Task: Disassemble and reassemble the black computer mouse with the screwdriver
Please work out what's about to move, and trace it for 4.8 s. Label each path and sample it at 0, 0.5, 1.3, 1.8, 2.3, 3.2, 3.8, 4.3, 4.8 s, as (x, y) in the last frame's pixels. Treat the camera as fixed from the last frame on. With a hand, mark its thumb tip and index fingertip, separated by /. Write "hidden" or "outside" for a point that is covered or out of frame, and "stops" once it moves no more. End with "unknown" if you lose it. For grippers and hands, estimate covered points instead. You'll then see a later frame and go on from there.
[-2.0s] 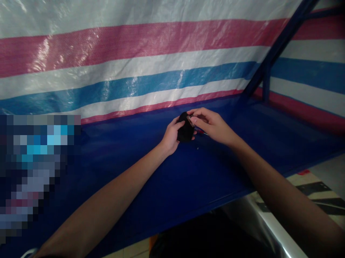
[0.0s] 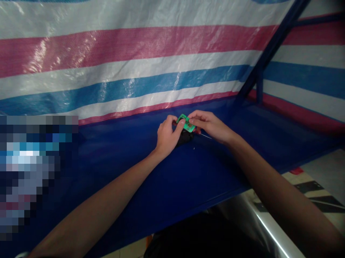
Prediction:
left hand: (183, 120)/(179, 123) (187, 124)/(183, 120) (190, 124)/(185, 119) (191, 126)/(185, 122) stops

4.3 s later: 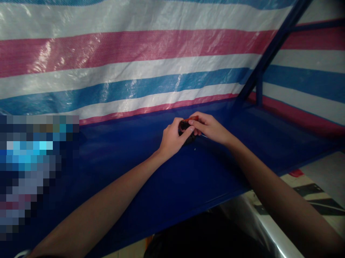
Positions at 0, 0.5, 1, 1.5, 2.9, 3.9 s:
left hand: (193, 128)/(186, 123) (193, 128)/(186, 123) (192, 128)/(186, 123) (192, 128)/(186, 123) (187, 124)/(185, 116) (182, 122)/(185, 117)

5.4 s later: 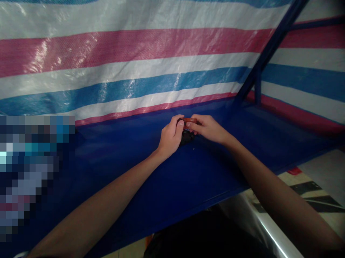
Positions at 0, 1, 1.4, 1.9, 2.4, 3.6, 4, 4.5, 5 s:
left hand: (182, 122)/(184, 117) (188, 126)/(186, 121) (188, 126)/(186, 121) (188, 126)/(186, 121) (188, 126)/(186, 121) (187, 126)/(187, 122) (189, 126)/(188, 122) (192, 128)/(188, 120) (190, 130)/(189, 124)

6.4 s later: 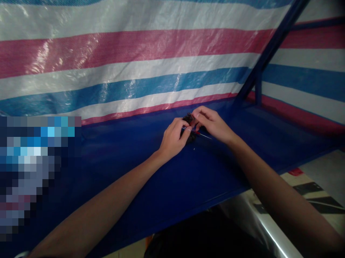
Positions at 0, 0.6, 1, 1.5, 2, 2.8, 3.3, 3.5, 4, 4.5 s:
left hand: (190, 128)/(189, 128) (190, 128)/(190, 127) (189, 128)/(190, 127) (185, 127)/(186, 124) (185, 125)/(184, 120) (185, 125)/(186, 127) (184, 123)/(185, 120) (183, 123)/(185, 120) (186, 127)/(187, 125) (185, 127)/(186, 125)
right hand: (192, 115)/(193, 118) (188, 123)/(192, 118) (188, 123)/(192, 122) (189, 119)/(193, 120) (189, 123)/(188, 122) (190, 124)/(188, 121) (189, 123)/(190, 123) (189, 124)/(190, 124) stops

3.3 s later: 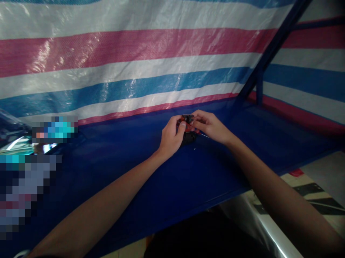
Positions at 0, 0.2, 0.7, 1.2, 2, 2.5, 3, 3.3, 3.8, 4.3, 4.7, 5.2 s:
orange and green circuit board: (188, 122) (188, 122) (186, 125) (186, 125) (185, 121) (188, 120) (191, 120) (191, 121) (191, 123) (190, 124) (189, 124) (187, 129)
left hand: (184, 123)/(186, 120) (183, 123)/(186, 120) (186, 126)/(187, 125) (185, 127)/(186, 124) (187, 125)/(186, 120) (187, 125)/(187, 122) (184, 125)/(186, 124) (184, 133)/(183, 132) (177, 140)/(178, 145) (175, 139)/(177, 143) (178, 137)/(182, 139) (178, 141)/(180, 136)
right hand: (189, 123)/(191, 123) (189, 124)/(190, 124) (189, 125)/(189, 125) (189, 125)/(188, 124) (186, 124)/(187, 121) (190, 120)/(185, 115) (188, 122)/(184, 116) (189, 123)/(184, 118) (189, 124)/(184, 120) (188, 126)/(184, 122) (187, 127)/(183, 122) (185, 131)/(182, 127)

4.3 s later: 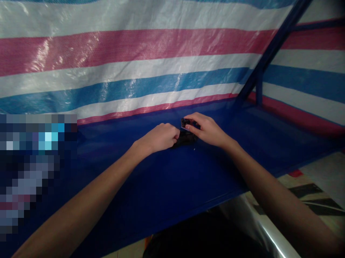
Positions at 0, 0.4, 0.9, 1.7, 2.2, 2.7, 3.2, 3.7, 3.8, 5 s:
orange and green circuit board: (189, 124) (189, 124) (187, 129) (181, 134) (181, 136) (182, 139) (183, 140) (186, 142) stops
black mouse top shell: hidden hidden (205, 123) (205, 123) (205, 123) (205, 123) (205, 123) (202, 124) (202, 123) (182, 138)
left hand: (174, 139)/(177, 144) (178, 138)/(182, 139) (177, 141)/(180, 137) (175, 141)/(177, 129) (172, 140)/(175, 128) (171, 138)/(176, 132) (174, 141)/(179, 136) (172, 140)/(178, 134) (172, 140)/(178, 134) (183, 143)/(181, 124)
right hand: (188, 126)/(183, 122) (187, 127)/(183, 122) (184, 131)/(181, 127) (179, 138)/(176, 134) (178, 139)/(175, 136) (177, 142)/(174, 140) (180, 137)/(179, 136) (198, 125)/(195, 115) (199, 127)/(197, 116) (184, 123)/(175, 117)

